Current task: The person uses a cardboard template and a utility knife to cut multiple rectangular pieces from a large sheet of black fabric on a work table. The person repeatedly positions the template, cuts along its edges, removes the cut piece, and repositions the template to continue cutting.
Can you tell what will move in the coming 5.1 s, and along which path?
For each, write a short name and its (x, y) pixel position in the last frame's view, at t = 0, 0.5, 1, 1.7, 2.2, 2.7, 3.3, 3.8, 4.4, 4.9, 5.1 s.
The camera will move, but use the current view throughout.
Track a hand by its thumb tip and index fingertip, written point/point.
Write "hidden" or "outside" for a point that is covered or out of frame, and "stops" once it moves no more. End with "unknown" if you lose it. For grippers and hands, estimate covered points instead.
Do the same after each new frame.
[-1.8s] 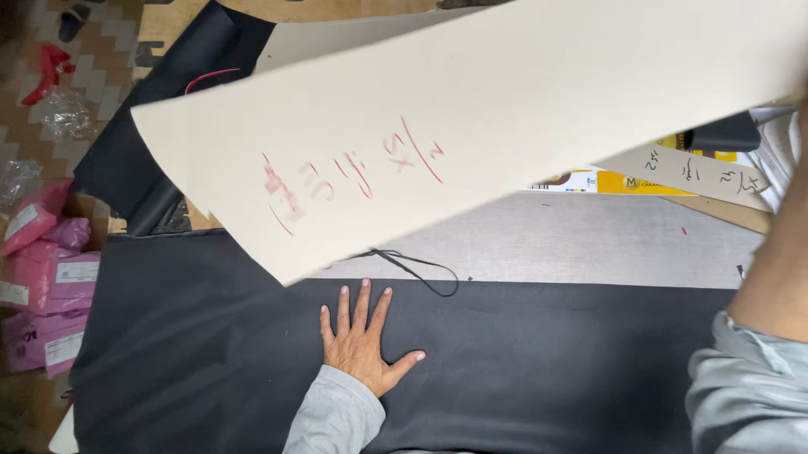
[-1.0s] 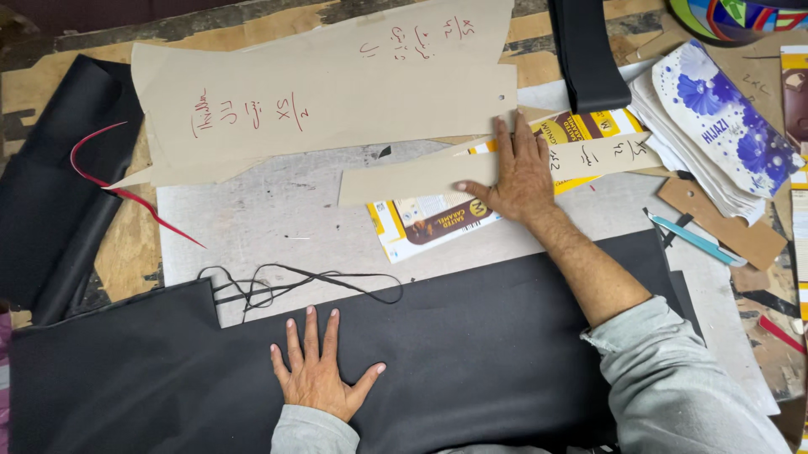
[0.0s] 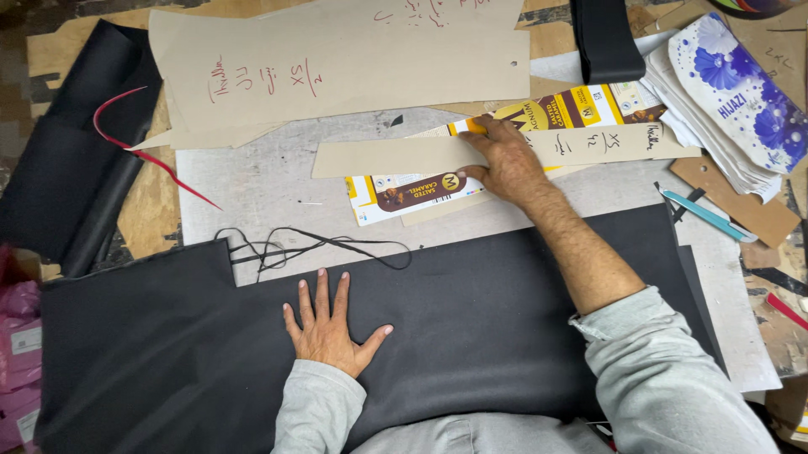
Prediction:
wide yellow Magnum carton template: (511, 145) (519, 127) stops
large black fabric sheet: (379, 338) (379, 338) (379, 338) (314, 355) (321, 336) (311, 333) (400, 354) stops
tangle of thin black fabric trimmings: (303, 247) (303, 247) (303, 247) (303, 247) (303, 247) (303, 247) (303, 247) (298, 247) (406, 149) hidden hidden
left hand: (391, 329)/(344, 272) (390, 332)/(345, 273) (344, 327)/(314, 288) (36, 295)/outside (32, 252)/(28, 257) (37, 216)/(26, 245) (237, 298)/(189, 270) (364, 338)/(312, 290) (361, 336)/(309, 286) (367, 341)/(310, 287) (371, 351)/(310, 287)
right hand: (458, 175)/(462, 130) (479, 178)/(471, 131) (413, 245)/(403, 209) (405, 295)/(397, 275) (409, 300)/(399, 276) (406, 304)/(396, 279) (391, 301)/(380, 278) (299, 289)/(282, 236) (416, 147)/(415, 150) (588, 374)/(571, 358) (564, 204)/(557, 154)

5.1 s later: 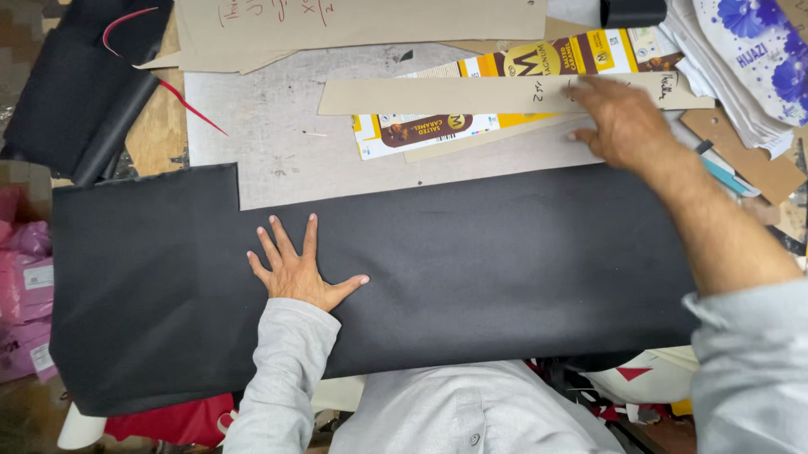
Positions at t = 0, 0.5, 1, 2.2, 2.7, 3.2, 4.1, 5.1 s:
narrow cardboard strip template, beige with a printed back: (518, 95) (518, 95) (518, 95) (518, 95) (526, 99) (504, 92) (456, 214) (492, 199)
left hand: (368, 282)/(312, 216) (364, 285)/(310, 217) (362, 284)/(309, 219) (368, 283)/(314, 218) (367, 279)/(311, 214) (341, 286)/(282, 216) (290, 287)/(274, 233) (318, 245)/(317, 216)
right hand: (568, 143)/(566, 91) (524, 243)/(566, 191) (648, 236)/(680, 230) (667, 222)/(679, 220) (572, 124)/(574, 72) (559, 102)/(562, 91) (559, 226)/(577, 191) (664, 192)/(667, 176)

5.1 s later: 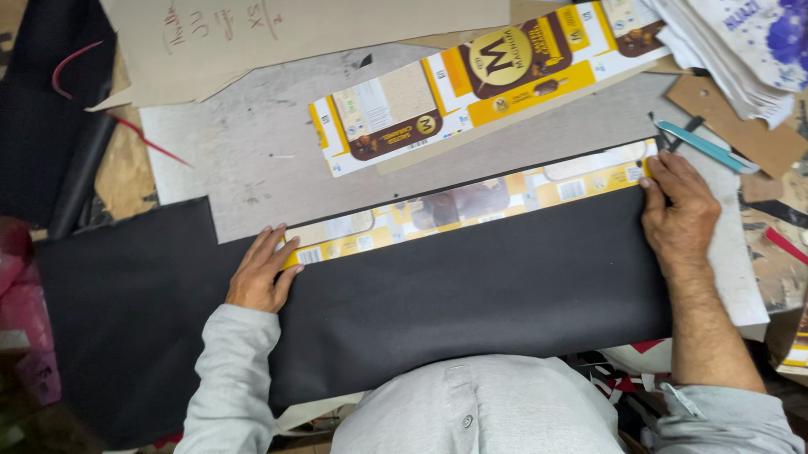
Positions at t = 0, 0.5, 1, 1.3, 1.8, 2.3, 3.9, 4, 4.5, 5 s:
turquoise utility knife: (704, 146) (704, 146) (704, 146) (704, 146) (704, 146) (704, 146) (704, 146) (704, 146) (684, 134) (542, 199)
left hand: (300, 268)/(295, 240) (298, 265)/(297, 240) (297, 263)/(296, 239) (296, 262)/(295, 238) (295, 263)/(295, 240) (295, 261)/(297, 239) (345, 259)/(333, 238) (345, 259)/(333, 238) (356, 260)/(335, 237) (356, 256)/(333, 234)

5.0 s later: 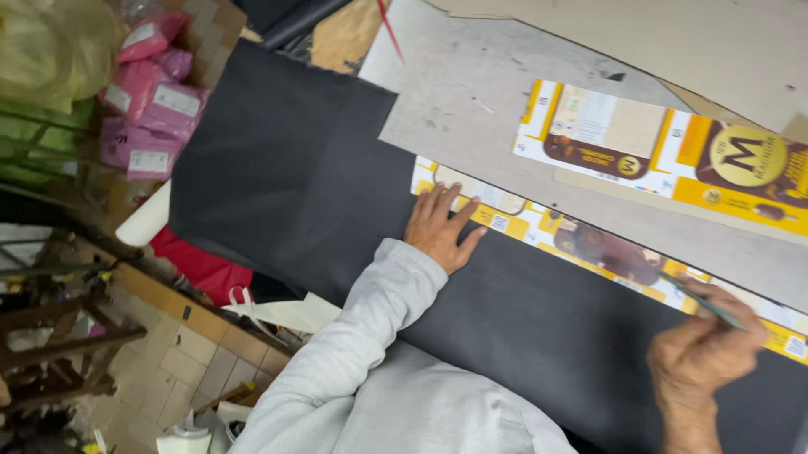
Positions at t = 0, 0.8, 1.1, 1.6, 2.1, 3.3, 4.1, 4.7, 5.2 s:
narrow cardboard strip template, beige with a printed back: (606, 252) (610, 256) (617, 260) (609, 262) (613, 255) (604, 259) (574, 256) (590, 256) (575, 247)
turquoise utility knife: (710, 304) (442, 143) (438, 144) (444, 105) (547, 259) (473, 226) (619, 292) (785, 356) outside
left hand: (481, 231)/(475, 199) (485, 233)/(476, 201) (486, 234)/(477, 201) (484, 234)/(477, 202) (465, 226)/(477, 202) (493, 210)/(480, 184) (604, 255)/(630, 257) (648, 273)/(625, 265) (698, 308)/(738, 309)
right hand: (717, 308)/(725, 306) (446, 172)/(415, 176) (437, 173)/(419, 179) (443, 139)/(420, 140) (529, 257)/(535, 224) (447, 229)/(437, 204) (590, 289)/(581, 263) (789, 366)/(771, 348) outside

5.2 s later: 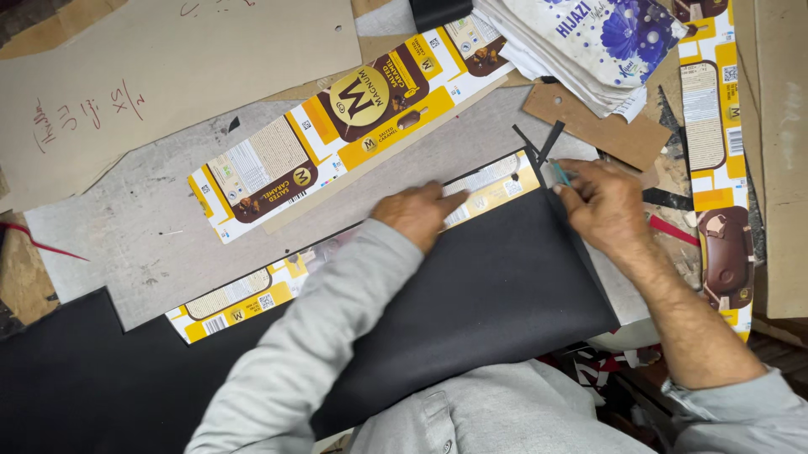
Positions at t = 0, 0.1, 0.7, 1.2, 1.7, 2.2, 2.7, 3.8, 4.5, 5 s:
narrow cardboard strip template, beige with a printed back: (356, 246) (356, 247) (349, 251) (356, 247) (361, 241) (406, 293) (394, 327) (381, 330) (381, 330) (353, 345)
turquoise utility knife: (563, 177) (551, 167) (544, 173) (600, 195) (580, 201) (600, 211) hidden outside (434, 14) (418, 312)
long black fabric strip: hidden hidden hidden hidden hidden (374, 225) (374, 225) (421, 107) outside outside
left hand: (442, 222)/(465, 197) (486, 215)/(507, 180) (489, 209)/(515, 179) (389, 251)/(388, 198) (351, 271)/(343, 229) (388, 329)/(393, 302) (228, 361)/(183, 343) (231, 360)/(193, 345) (245, 375)/(204, 361) (257, 361)/(215, 366)
right hand: (561, 189)/(563, 163) (547, 180)/(548, 154) (538, 177)/(537, 157) (593, 207)/(593, 188) (563, 196)/(565, 195) (571, 183)/(574, 178) (423, 218)/(448, 196) outside (458, 28)/outside (433, 328)/(421, 284)

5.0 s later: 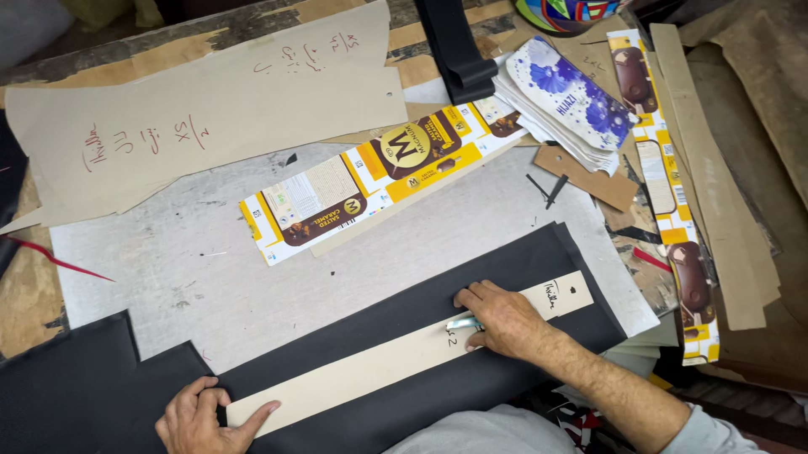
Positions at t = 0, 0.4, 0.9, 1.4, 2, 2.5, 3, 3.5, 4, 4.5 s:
narrow cardboard strip template, beige with a printed back: (414, 353) (450, 347) (729, 195) (640, 154) stops
wide yellow Magnum carton template: (404, 159) (404, 159) (404, 159) (404, 159) (406, 166) (397, 215) (361, 214) (326, 217) stops
large black fabric sheet: (316, 422) (316, 422) (316, 422) (316, 422) (316, 422) (316, 422) (316, 422) (316, 422) (316, 422) (334, 416)
turquoise utility knife: (467, 324) (492, 337) (753, 204) (633, 205) (572, 211) stops
left hand: (273, 403)/(228, 409) (259, 400)/(219, 396) (267, 400)/(225, 376) (272, 394)/(227, 373) (270, 394)/(228, 374) (271, 394)/(229, 373) (272, 392)/(222, 370) (270, 394)/(227, 372) (265, 394)/(228, 375) (269, 384)/(236, 373)
right hand: (472, 346)/(459, 304) (503, 333)/(496, 316) (723, 204)/(730, 196) (610, 205)/(622, 205) (382, 217)/(386, 136) (332, 272)/(356, 200) (363, 196)/(387, 127) (388, 175)/(418, 132) (610, 326)/(657, 319) (554, 373)/(560, 349)

